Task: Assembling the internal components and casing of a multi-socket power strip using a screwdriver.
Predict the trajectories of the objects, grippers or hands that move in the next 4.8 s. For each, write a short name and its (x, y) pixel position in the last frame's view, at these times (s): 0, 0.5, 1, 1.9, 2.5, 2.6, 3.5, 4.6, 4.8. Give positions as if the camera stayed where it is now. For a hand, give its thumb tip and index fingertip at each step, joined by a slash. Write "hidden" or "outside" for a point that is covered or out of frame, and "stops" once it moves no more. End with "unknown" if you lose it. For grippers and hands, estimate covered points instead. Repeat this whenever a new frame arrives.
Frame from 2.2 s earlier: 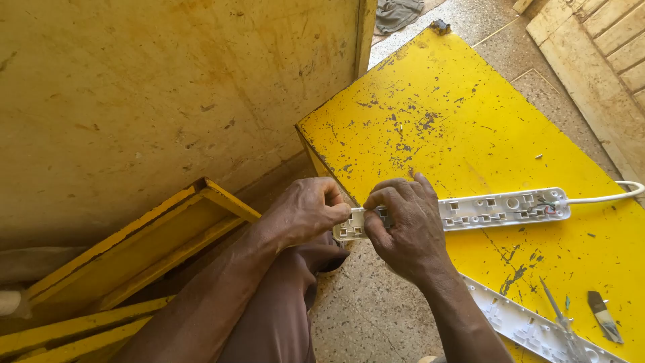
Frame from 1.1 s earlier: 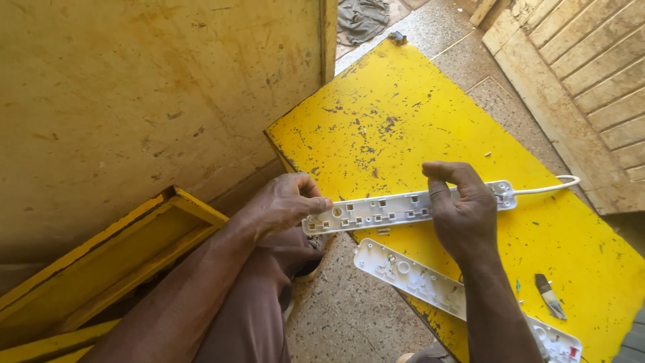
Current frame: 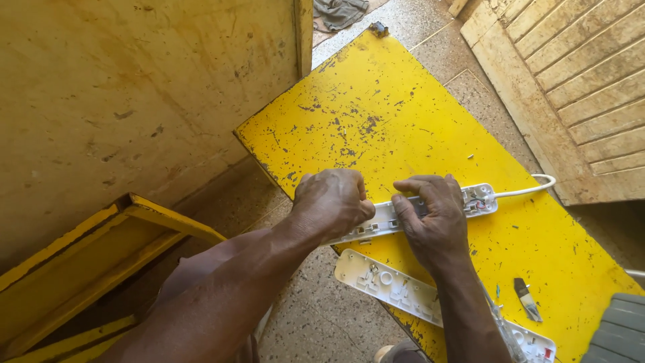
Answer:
white power strip base with cord: (395, 216) (404, 213) (407, 213) (392, 216) (399, 214) (396, 214) (388, 212) (382, 211) (381, 203)
left hand: (372, 209)/(364, 207) (388, 198)/(388, 198) (386, 202)/(392, 202) (378, 200)/(384, 199) (405, 217)/(407, 199) (404, 226)/(411, 199) (408, 224)/(417, 197) (404, 222)/(414, 199) (400, 213)/(416, 191)
right hand: (397, 194)/(396, 182) (472, 182)/(462, 168) (447, 191)/(441, 181) (458, 187)/(449, 177) (537, 199)/(530, 184) (521, 203)/(512, 188) (477, 202)/(477, 195) (499, 208)/(478, 192) (530, 216)/(521, 188)

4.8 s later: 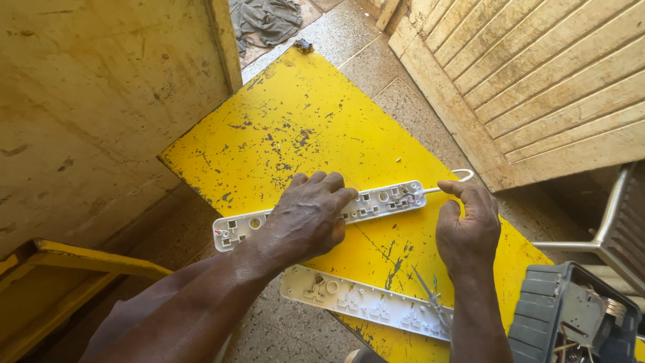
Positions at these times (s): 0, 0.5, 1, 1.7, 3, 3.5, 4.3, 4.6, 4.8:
white power strip base with cord: (321, 214) (320, 211) (324, 208) (327, 208) (337, 205) (335, 206) (328, 206) stops
left hand: (339, 221)/(352, 197) (338, 221)/(343, 194) (339, 213)/(345, 194) (336, 212)/(348, 197) (360, 212)/(360, 197) (359, 209)/(360, 196) (348, 177)/(356, 158) (331, 168)/(346, 150) (341, 167)/(358, 150)
right hand: (453, 208)/(443, 184) (437, 199)/(433, 184) (389, 207)/(385, 199) (381, 201)/(381, 201) (377, 213)/(375, 200) (373, 211)/(371, 200) (390, 227)/(386, 225) (329, 294)/(318, 284) (326, 293)/(321, 288)

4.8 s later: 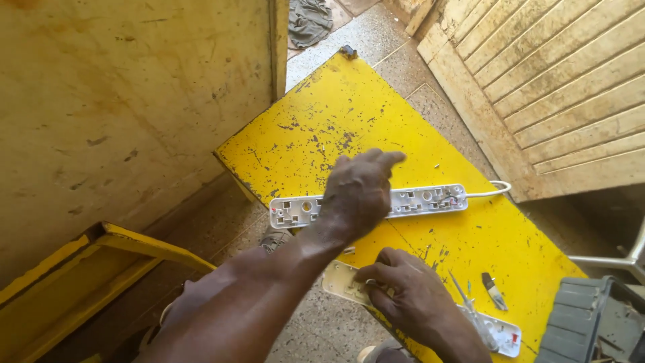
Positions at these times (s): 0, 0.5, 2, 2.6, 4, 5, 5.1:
small brass contact piece: (358, 283) (364, 282) (429, 221) (424, 219) hidden hidden hidden
left hand: (385, 169)/(401, 153) (351, 149)/(366, 125) (434, 224)/(432, 221) (417, 217)/(429, 205) (401, 196)/(412, 167) (387, 205)/(408, 185) (388, 203)/(407, 187)
right hand: (363, 289)/(358, 284) (365, 284)/(366, 283) (435, 223)/(433, 211) (436, 220)/(432, 200) (445, 188)/(441, 184) (438, 182)/(436, 178) (438, 184)/(435, 177)

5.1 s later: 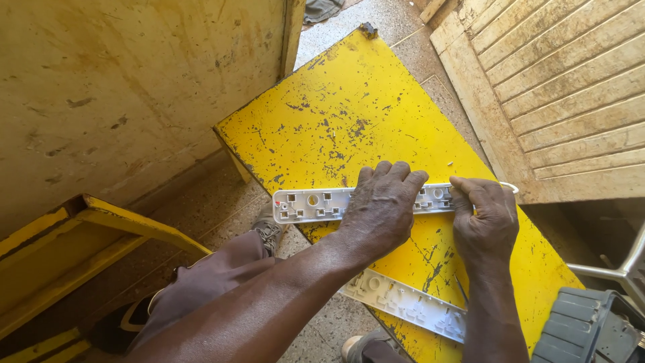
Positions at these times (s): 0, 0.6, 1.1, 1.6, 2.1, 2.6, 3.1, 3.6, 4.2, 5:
left hand: (401, 200)/(424, 184) (403, 199)/(423, 187) (405, 200)/(420, 184) (402, 197)/(417, 190) (403, 197)/(419, 187) (404, 197)/(418, 187) (405, 195)/(423, 188) (404, 204)/(422, 184) (405, 205)/(423, 184) (404, 214)/(426, 177)
right hand: (455, 184)/(452, 177) (456, 186)/(454, 184) (454, 188)/(456, 182) (455, 188)/(455, 181) (457, 193)/(457, 183) (456, 191)/(451, 188) (453, 185)/(452, 179) (462, 199)/(452, 186) (464, 210)/(460, 185) (507, 212)/(508, 193)

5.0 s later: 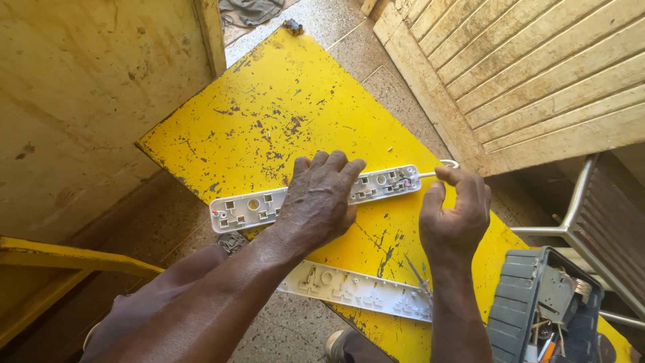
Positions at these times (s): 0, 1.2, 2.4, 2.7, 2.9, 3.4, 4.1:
white power strip base with cord: (316, 197) (316, 182) (332, 184) stops
white power strip cover: (375, 294) (375, 294) (375, 294) (375, 294) (375, 294) (377, 297) (398, 244)
clear-handled screwdriver: (423, 285) (423, 285) (456, 224) (464, 209) (472, 206) (492, 205) hidden
left hand: (347, 205)/(362, 166) (352, 195)/(352, 165) (371, 172)/(365, 167) (394, 211)/(390, 203) (402, 248)/(401, 233) (379, 320)/(390, 282) (412, 263)/(404, 231)
right hand: (440, 189)/(438, 171) (351, 236)/(345, 228) (447, 228)/(439, 224) (474, 215)/(466, 208) (483, 211)/(478, 204) (502, 213)/(495, 206) (536, 228)/(517, 217)

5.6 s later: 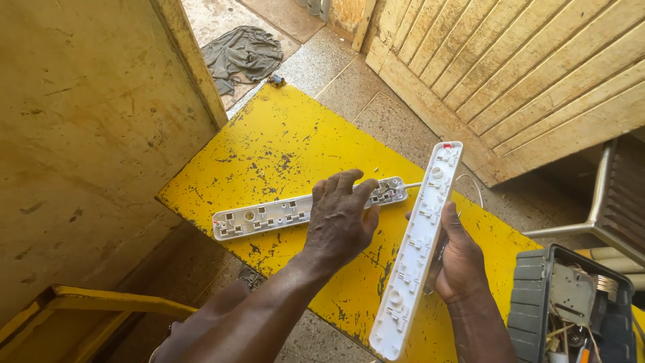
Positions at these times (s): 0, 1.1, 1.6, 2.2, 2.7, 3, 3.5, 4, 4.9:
white power strip cover: (416, 250) (427, 248) (433, 249) (433, 246) (433, 246) stops
left hand: (376, 208)/(375, 183) (375, 208)/(389, 188) (369, 214)/(387, 201) (369, 213)/(390, 209) (370, 213)/(391, 210) (369, 213)/(390, 209) (368, 216)/(392, 212) (365, 218)/(387, 211) (389, 204)/(391, 200)
right hand: (450, 205)/(417, 208) (462, 209)/(432, 203) (467, 206)/(438, 201) stops

